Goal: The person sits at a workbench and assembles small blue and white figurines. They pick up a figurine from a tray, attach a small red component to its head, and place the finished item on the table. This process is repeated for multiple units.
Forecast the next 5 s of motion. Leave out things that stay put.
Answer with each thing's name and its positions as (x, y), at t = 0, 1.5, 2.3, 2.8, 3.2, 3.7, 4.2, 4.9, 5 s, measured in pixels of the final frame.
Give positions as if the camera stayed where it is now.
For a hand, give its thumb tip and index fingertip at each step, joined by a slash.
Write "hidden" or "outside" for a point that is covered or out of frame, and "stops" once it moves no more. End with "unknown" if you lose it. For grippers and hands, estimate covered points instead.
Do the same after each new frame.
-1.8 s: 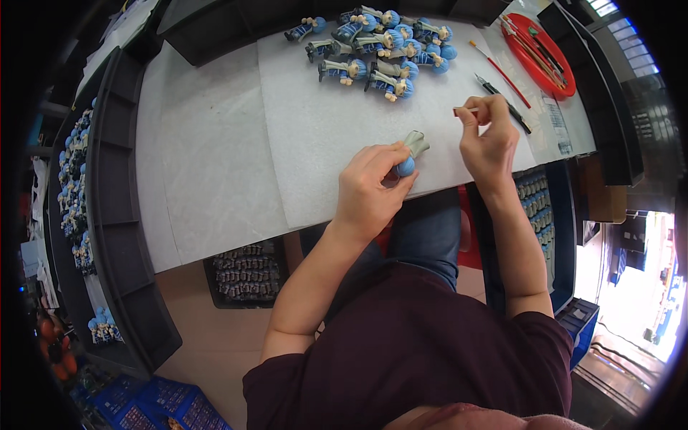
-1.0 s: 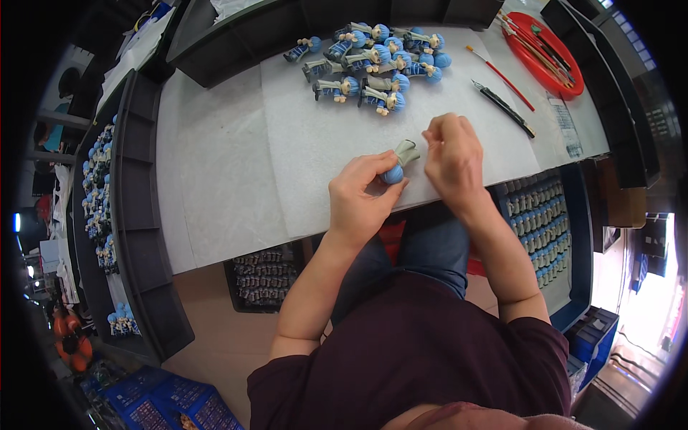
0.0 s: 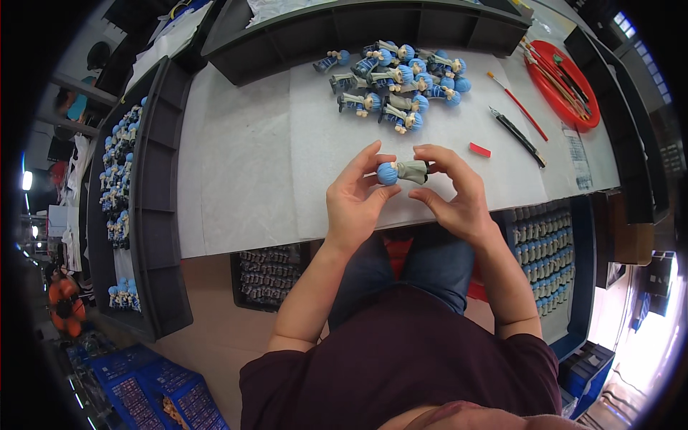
blue-haired figurine: (402, 172) (396, 170) (396, 176) (580, 213) (568, 296) (565, 290) hidden hidden hidden
blue-haired figurine: (391, 75) (391, 75) (391, 75) (391, 75) (391, 75) (391, 75) (391, 75) (405, 130) (406, 163)
left hand: (395, 187)/(382, 146) (378, 166)/(379, 146) (374, 164)/(375, 164) (348, 157)/(353, 159) (346, 158)/(348, 161) (355, 165)/(358, 168) (389, 175)/(389, 171) (372, 162)/(375, 147) (374, 161)/(378, 142)
right hand: (416, 191)/(422, 151) (415, 179)/(415, 150) (405, 196)/(420, 156) (575, 218)/(587, 213) (567, 296)/(572, 294) (566, 291)/(569, 287) (581, 185)/(587, 175) (416, 119)/(405, 98) (410, 143)/(398, 120)

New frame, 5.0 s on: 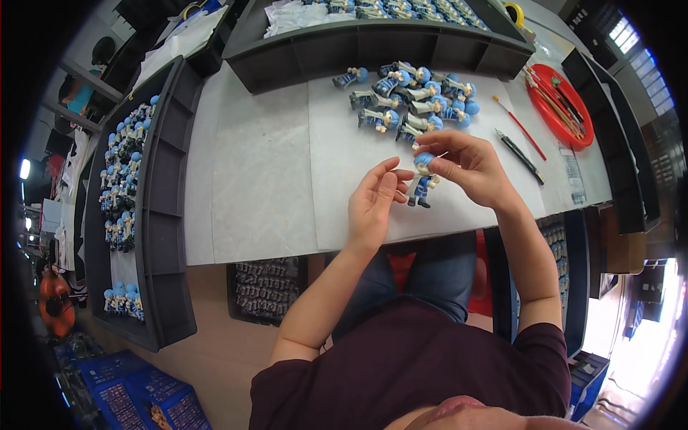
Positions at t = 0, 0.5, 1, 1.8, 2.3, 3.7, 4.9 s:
blue-haired figurine: (423, 180) (397, 177) (397, 180) (400, 178) (403, 178) (407, 187) (552, 305)
left hand: (395, 177)/(397, 159) (381, 168)/(383, 154) (376, 167)/(385, 157) (384, 180)/(381, 152) (388, 184)/(386, 154) (396, 176)/(395, 168) (354, 165)/(358, 159)
right hand: (430, 161)/(419, 139) (406, 209)/(408, 174) (416, 194)/(410, 176) (416, 194)/(421, 163) (419, 194)/(427, 158) (435, 180)/(426, 170) (550, 312)/(558, 306)

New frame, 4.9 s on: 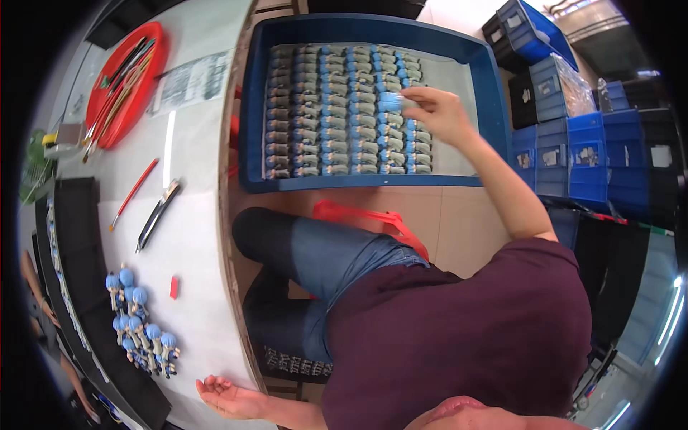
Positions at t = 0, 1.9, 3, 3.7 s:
blue-haired figurine: (169, 354) (167, 351) (204, 385) (205, 383)
left hand: (202, 396)/(197, 379) (210, 366)/(202, 355) (205, 389)/(192, 377) (202, 386)/(190, 372)
right hand: (405, 115)/(401, 97) (176, 334)/(161, 337) (191, 355)/(186, 349) (222, 371)/(194, 355)

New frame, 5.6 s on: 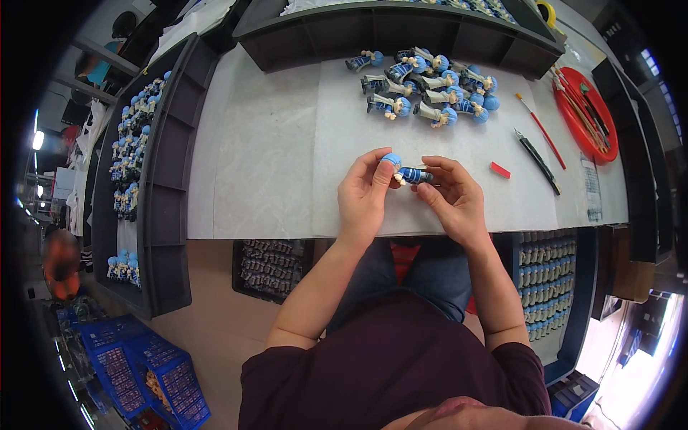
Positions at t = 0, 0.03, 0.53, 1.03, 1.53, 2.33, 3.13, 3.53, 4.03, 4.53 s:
blue-haired figurine: (406, 172) (406, 172) (406, 171) (407, 168) (406, 170) (403, 180) (510, 359) (495, 355) hidden hidden
left hand: (388, 162)/(391, 149) (388, 162)/(391, 149) (388, 162)/(391, 149) (391, 175)/(390, 148) (391, 182)/(391, 150) (385, 170)/(391, 173) (358, 146)/(362, 148) (366, 148)/(370, 150) (388, 173)/(398, 172) (405, 176)/(411, 173)
right hand: (420, 187)/(423, 160) (420, 187)/(423, 160) (423, 183)/(426, 158) (423, 190)/(428, 157) (422, 189)/(430, 155) (416, 202)/(417, 181) (506, 364)/(514, 356) (492, 360)/(501, 352) (559, 254)/(565, 244) (444, 131)/(436, 106)

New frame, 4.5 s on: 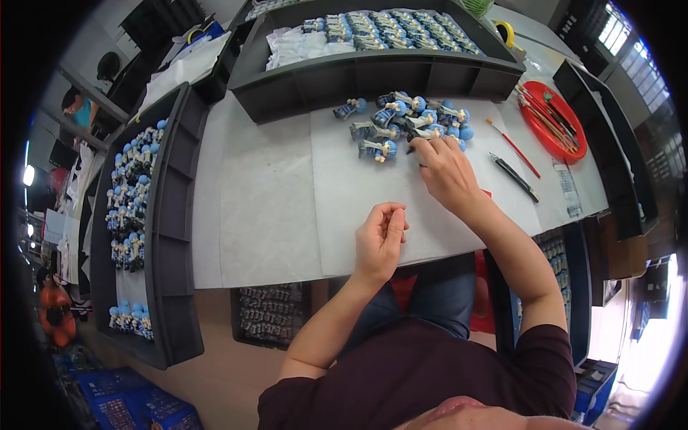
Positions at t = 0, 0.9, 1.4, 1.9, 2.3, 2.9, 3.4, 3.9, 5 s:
blue-haired figurine: (427, 145) (397, 212) (400, 211) (400, 212) (401, 212) (400, 219) (402, 214) (407, 210) (408, 208)
left hand: (400, 212)/(404, 208) (375, 201)/(386, 186) (377, 200)/(386, 189) (378, 200)/(387, 187) (408, 218)/(393, 187) (411, 227)/(398, 198) (413, 224)/(396, 190) (396, 211)/(392, 188) (409, 229)/(399, 187)
right hand: (427, 166)/(418, 144) (419, 222)/(412, 208) (413, 230)/(411, 204) (410, 235)/(410, 205) (410, 235)/(411, 204) (409, 240)/(408, 206) (412, 235)/(411, 204) (409, 235)/(412, 205) (421, 218)/(413, 196)

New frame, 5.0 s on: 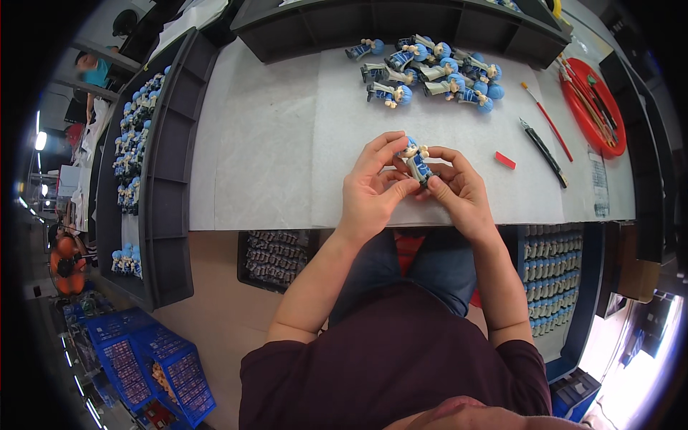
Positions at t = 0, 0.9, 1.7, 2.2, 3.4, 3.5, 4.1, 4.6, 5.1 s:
blue-haired figurine: (416, 162) (404, 165) (412, 165) (408, 166) (504, 365) (514, 349) hidden hidden hidden
blue-haired figurine: (388, 94) (388, 94) (388, 94) (388, 94) (388, 94) (388, 94) (396, 118) (399, 158) (401, 163)
left hand: (415, 186)/(407, 138) (391, 164)/(380, 145) (399, 166)/(401, 140) (395, 174)/(395, 144) (435, 193)/(443, 174) (432, 185)/(441, 164) (405, 123)/(402, 101) (379, 141)/(392, 131) (384, 146)/(395, 136)
right hand: (429, 177)/(425, 150) (416, 191)/(433, 146) (419, 189)/(435, 149) (417, 189)/(432, 152) (502, 357)/(508, 355) (516, 344)/(524, 340) (495, 218)/(500, 203) (416, 170)/(406, 156) (422, 171)/(409, 159)

